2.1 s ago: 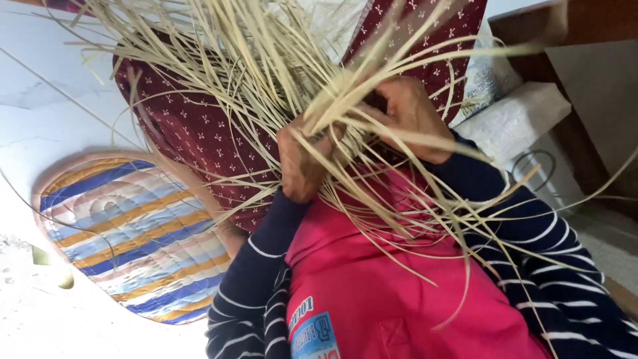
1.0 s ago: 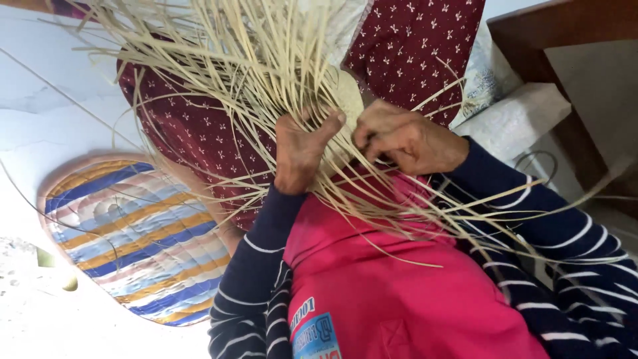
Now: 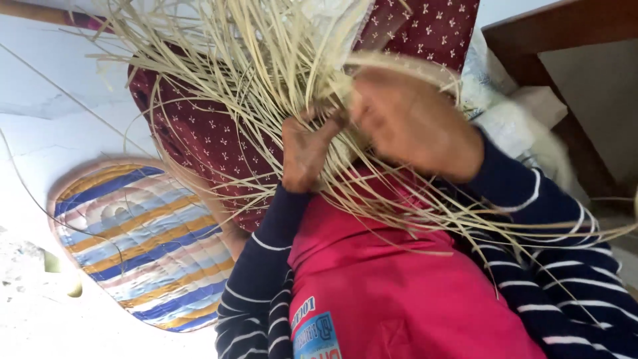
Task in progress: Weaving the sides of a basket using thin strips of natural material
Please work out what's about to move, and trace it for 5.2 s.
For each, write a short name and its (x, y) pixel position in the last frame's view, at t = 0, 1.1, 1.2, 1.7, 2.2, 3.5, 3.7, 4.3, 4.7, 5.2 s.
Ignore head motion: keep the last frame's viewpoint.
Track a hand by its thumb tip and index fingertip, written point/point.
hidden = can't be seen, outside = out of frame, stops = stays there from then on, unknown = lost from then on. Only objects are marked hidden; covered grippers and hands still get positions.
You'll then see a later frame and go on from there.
partly woven straw basket with loose strips: (327, 112) (339, 121) (341, 122) (339, 119) (336, 115) (318, 127) (324, 125) (321, 120) stops
left hand: (349, 119)/(340, 113) (345, 121)/(338, 123) (344, 124)/(340, 125) (226, 184)/(219, 161) (340, 115)/(331, 112) (308, 167)/(307, 172) (313, 165)/(312, 171) (313, 162)/(314, 170) (314, 159)/(315, 163) (314, 157)/(315, 162)
right hand: (370, 119)/(356, 125) (294, 253)/(299, 246) (296, 263)/(291, 253) (352, 170)/(363, 126) (343, 174)/(344, 153) (337, 187)/(351, 150) (357, 168)/(372, 169) (346, 154)/(351, 169) (348, 170)/(343, 176) (359, 103)/(362, 94)

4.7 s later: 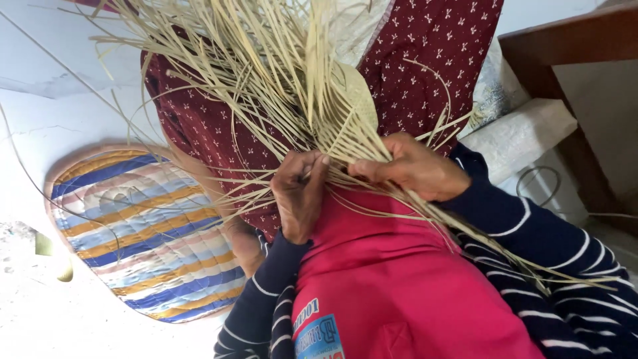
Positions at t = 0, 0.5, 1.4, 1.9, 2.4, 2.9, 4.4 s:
right hand: (362, 170)/(355, 176) (375, 106)/(380, 97) (336, 169)/(335, 167) (332, 154)/(331, 155) (327, 154)/(327, 147) (329, 167)/(328, 164) (330, 173)/(329, 166)

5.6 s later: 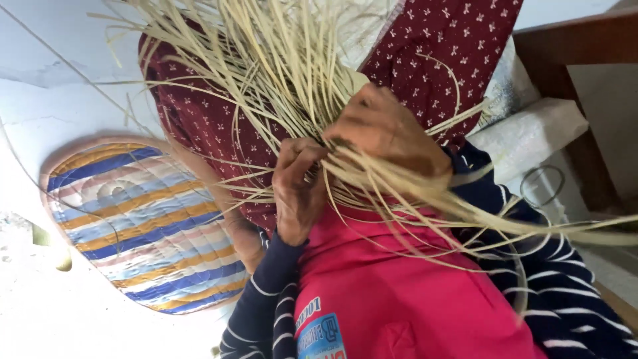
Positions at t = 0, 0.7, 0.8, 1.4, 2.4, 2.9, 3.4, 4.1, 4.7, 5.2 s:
left hand: (332, 157)/(332, 155) (336, 153)/(333, 161) (336, 154)/(331, 164) (338, 149)/(342, 158) (339, 144)/(339, 158) (351, 145)/(346, 162) (339, 145)/(347, 147) (344, 149)/(343, 148) (338, 138)/(345, 146) (347, 144)/(345, 144)
right hand: (330, 145)/(325, 136) (333, 148)/(331, 142) (338, 156)/(326, 142) (346, 156)/(345, 151) (350, 152)/(346, 138) (348, 138)/(334, 127) (357, 143)/(350, 138) (354, 149)/(338, 132) (352, 150)/(351, 142) (358, 129)/(371, 96)

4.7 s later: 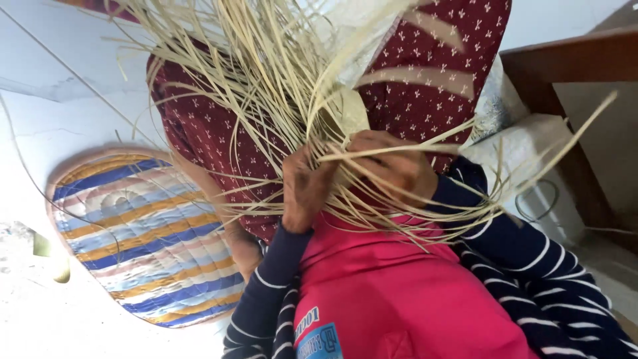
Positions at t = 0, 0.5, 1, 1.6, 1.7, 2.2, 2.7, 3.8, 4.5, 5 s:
partly woven straw basket with loose strips: (333, 125) (328, 123) (334, 127) (332, 132) (332, 130) (329, 131) (330, 130) (330, 126) (340, 114) (344, 112)
left hand: (335, 153)/(341, 160) (343, 158)/(341, 158) (341, 156)/(339, 163) (336, 147)/(337, 153) (335, 145)/(336, 150) (334, 146)/(337, 156) (350, 146)/(345, 154) (341, 137)/(337, 145) (339, 128)/(333, 120) (361, 122)/(354, 118)
right hand: (347, 164)/(347, 155) (354, 143)/(365, 113) (359, 166)/(354, 159) (340, 141)/(340, 135) (340, 145)/(334, 131) (359, 165)/(349, 148) (345, 134)/(339, 125) (355, 167)/(345, 140) (539, 103)/(559, 68) (377, 101)/(364, 109)

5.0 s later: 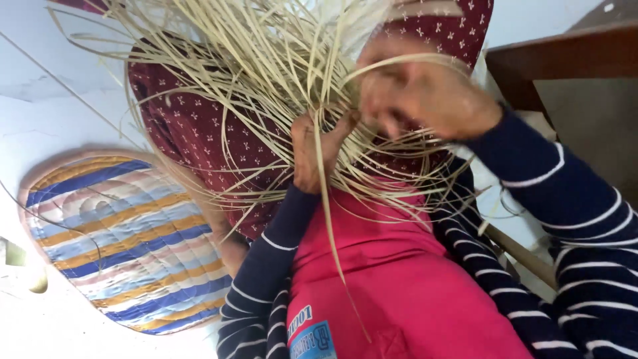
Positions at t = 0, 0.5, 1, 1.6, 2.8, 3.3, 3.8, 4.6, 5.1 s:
partly woven straw basket with loose strips: (335, 106) (338, 103) (345, 106) (341, 103) (350, 109) (348, 109) (337, 111) (334, 108) (332, 122)
left hand: (352, 115)/(345, 112) (361, 117)/(350, 115) (368, 122)/(359, 123) (361, 109)/(349, 122) (361, 119)/(346, 125) (354, 111)/(348, 109) (238, 187)/(244, 169) (333, 121)/(325, 124) (314, 153)/(309, 153)
right hand: (368, 93)/(355, 101) (363, 116)/(354, 110) (380, 115)/(380, 110) (373, 116)/(363, 116) (316, 212)/(312, 207) (395, 192)/(402, 187) (340, 151)/(363, 112) (329, 163)/(351, 136) (340, 160)/(363, 133)

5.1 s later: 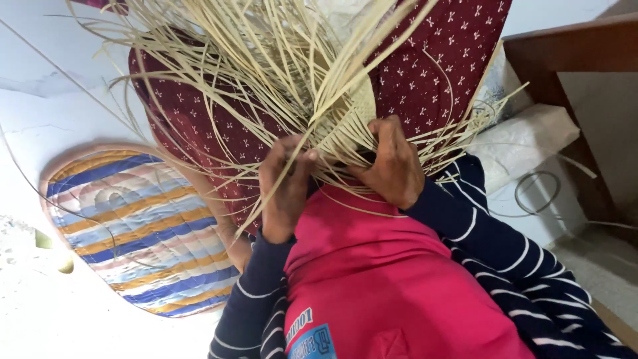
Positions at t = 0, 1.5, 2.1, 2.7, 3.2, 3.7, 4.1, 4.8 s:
partly woven straw basket with loose strips: (337, 118) (332, 106) (334, 110) (327, 109) (337, 112) (333, 113) (338, 114) (331, 109)
left hand: (317, 149)/(312, 150) (327, 149)/(331, 156) (322, 150)/(328, 153) (333, 152)/(330, 160) (329, 153)/(334, 159) (337, 159)/(336, 165) (335, 154)/(338, 168) (338, 158)/(336, 157)
right hand: (345, 156)/(369, 129) (343, 143)/(332, 135) (334, 170)/(327, 157) (322, 149)/(324, 137) (337, 164)/(337, 161) (336, 194)/(327, 142) (337, 162)/(340, 162) (342, 159)/(337, 150)

